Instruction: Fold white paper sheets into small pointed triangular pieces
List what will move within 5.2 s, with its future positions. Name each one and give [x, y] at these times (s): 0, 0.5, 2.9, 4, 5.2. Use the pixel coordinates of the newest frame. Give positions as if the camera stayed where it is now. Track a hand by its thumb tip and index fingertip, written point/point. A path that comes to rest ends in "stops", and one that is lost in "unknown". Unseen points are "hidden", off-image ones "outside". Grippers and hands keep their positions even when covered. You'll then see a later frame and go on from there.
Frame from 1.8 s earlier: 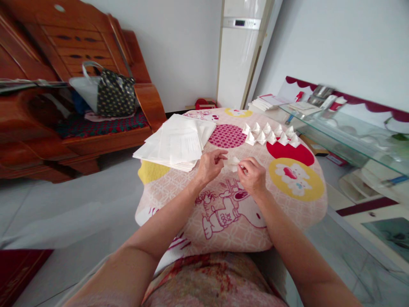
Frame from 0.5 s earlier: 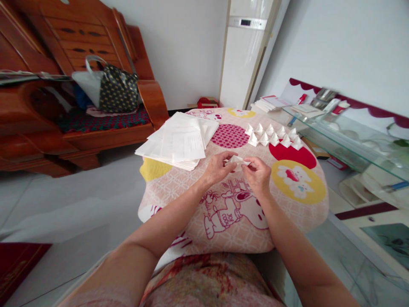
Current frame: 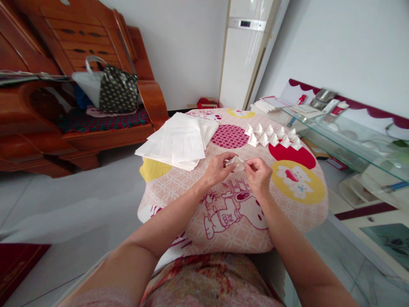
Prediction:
folded white paper triangle: [238, 162] [237, 164] [234, 166] [307, 146] [310, 146]
left hand: [237, 163]/[238, 159] [233, 161]/[238, 158] [225, 150]/[228, 161] [230, 167]/[231, 167] [226, 166]/[229, 165]
right hand: [246, 163]/[246, 165] [242, 165]/[239, 166] [243, 173]/[240, 173] [311, 149]/[306, 151] [255, 165]/[257, 172]

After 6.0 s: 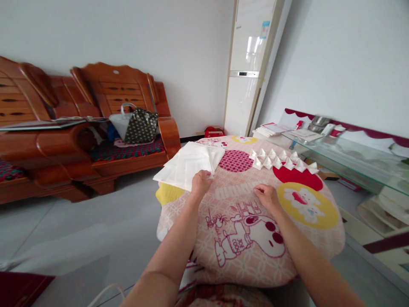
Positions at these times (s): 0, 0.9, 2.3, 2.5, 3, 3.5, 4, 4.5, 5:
small white paper sheet: [210, 176] [230, 185] [242, 190] stops
left hand: [211, 179]/[211, 176] [217, 171]/[217, 175] [229, 192]/[233, 191] [230, 195]/[235, 193] [233, 189]/[230, 187] [230, 188]/[229, 176] [230, 188]/[224, 172] stops
right hand: [255, 190]/[254, 194] [246, 188]/[245, 178] [252, 194]/[247, 188] [250, 198]/[246, 194] [254, 192]/[252, 190] [254, 193]/[250, 190] [254, 192]/[251, 193] stops

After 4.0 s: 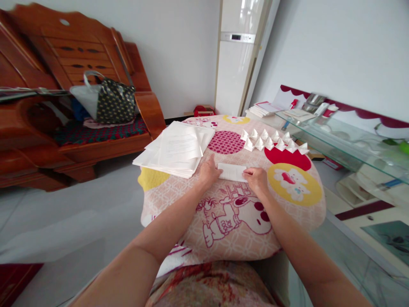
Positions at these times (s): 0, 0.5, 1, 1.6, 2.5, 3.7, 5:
left hand: [220, 171]/[214, 154] [219, 170]/[212, 154] [219, 170]/[212, 155] [218, 170]/[222, 161] [230, 178]/[232, 171] [227, 178]/[232, 171] [217, 174]/[227, 172]
right hand: [244, 174]/[241, 176] [244, 174]/[242, 177] [244, 174]/[242, 177] [244, 174]/[241, 176] [247, 169]/[244, 170] [249, 177]/[250, 180] unknown

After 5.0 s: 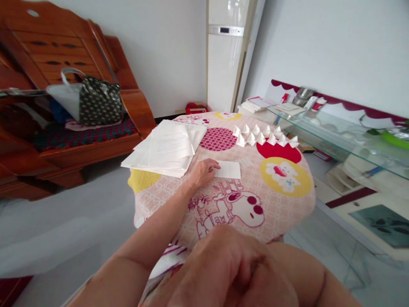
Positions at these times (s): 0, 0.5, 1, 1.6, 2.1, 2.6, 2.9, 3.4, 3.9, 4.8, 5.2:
small white paper sheet: [228, 170] [228, 169] [230, 169] [224, 179] [227, 179] [226, 176] stops
left hand: [210, 172]/[220, 169] [213, 177]/[222, 170] [217, 173]/[219, 174] [221, 166]/[223, 167] [223, 180]/[226, 181] [219, 175]/[220, 166] [217, 174]/[220, 163] [216, 173]/[218, 158] [221, 176]/[220, 159] [220, 177]/[218, 155] [222, 178]/[218, 154]

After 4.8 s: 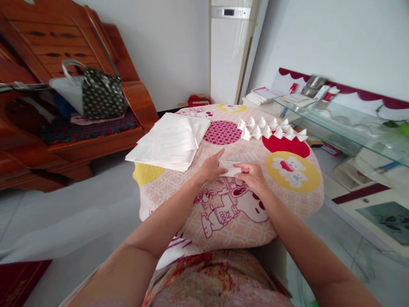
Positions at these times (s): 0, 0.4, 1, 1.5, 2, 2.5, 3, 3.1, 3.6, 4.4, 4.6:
left hand: [224, 171]/[222, 149] [226, 172]/[222, 148] [219, 169]/[216, 148] [218, 169]/[217, 150] [218, 169]/[217, 150] [218, 168]/[217, 150] [219, 168]/[229, 161] [221, 169]/[232, 166] [226, 172]/[235, 173] stops
right hand: [236, 175]/[233, 165] [238, 174]/[233, 165] [239, 173]/[234, 171] [238, 173]/[233, 174] [238, 174]/[233, 172] [238, 173]/[234, 171] [238, 173]/[234, 172] [238, 173]/[234, 172] [240, 175]/[236, 172] stops

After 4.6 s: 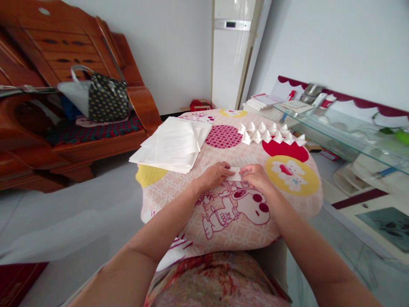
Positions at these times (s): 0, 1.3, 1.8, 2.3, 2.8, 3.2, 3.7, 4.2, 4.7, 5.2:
small white paper sheet: [235, 174] [231, 175] [234, 172] [234, 170] [237, 171] [241, 169] [236, 163] [237, 165] [238, 166] [236, 176]
left hand: [224, 176]/[235, 175] [224, 179]/[231, 174] [230, 174]/[230, 175] [227, 170]/[229, 171] [229, 170]/[231, 171] [219, 162]/[222, 162] [227, 164]/[228, 164] [225, 164]/[229, 162] [230, 171]/[240, 160] [223, 175]/[229, 179]
right hand: [244, 178]/[239, 174] [237, 180]/[232, 181] [238, 175]/[235, 179] [243, 172]/[240, 176] [241, 170]/[239, 174] [250, 166]/[248, 170] [246, 169]/[247, 161] [249, 165]/[247, 168] [242, 171]/[240, 177] [244, 173]/[240, 173]

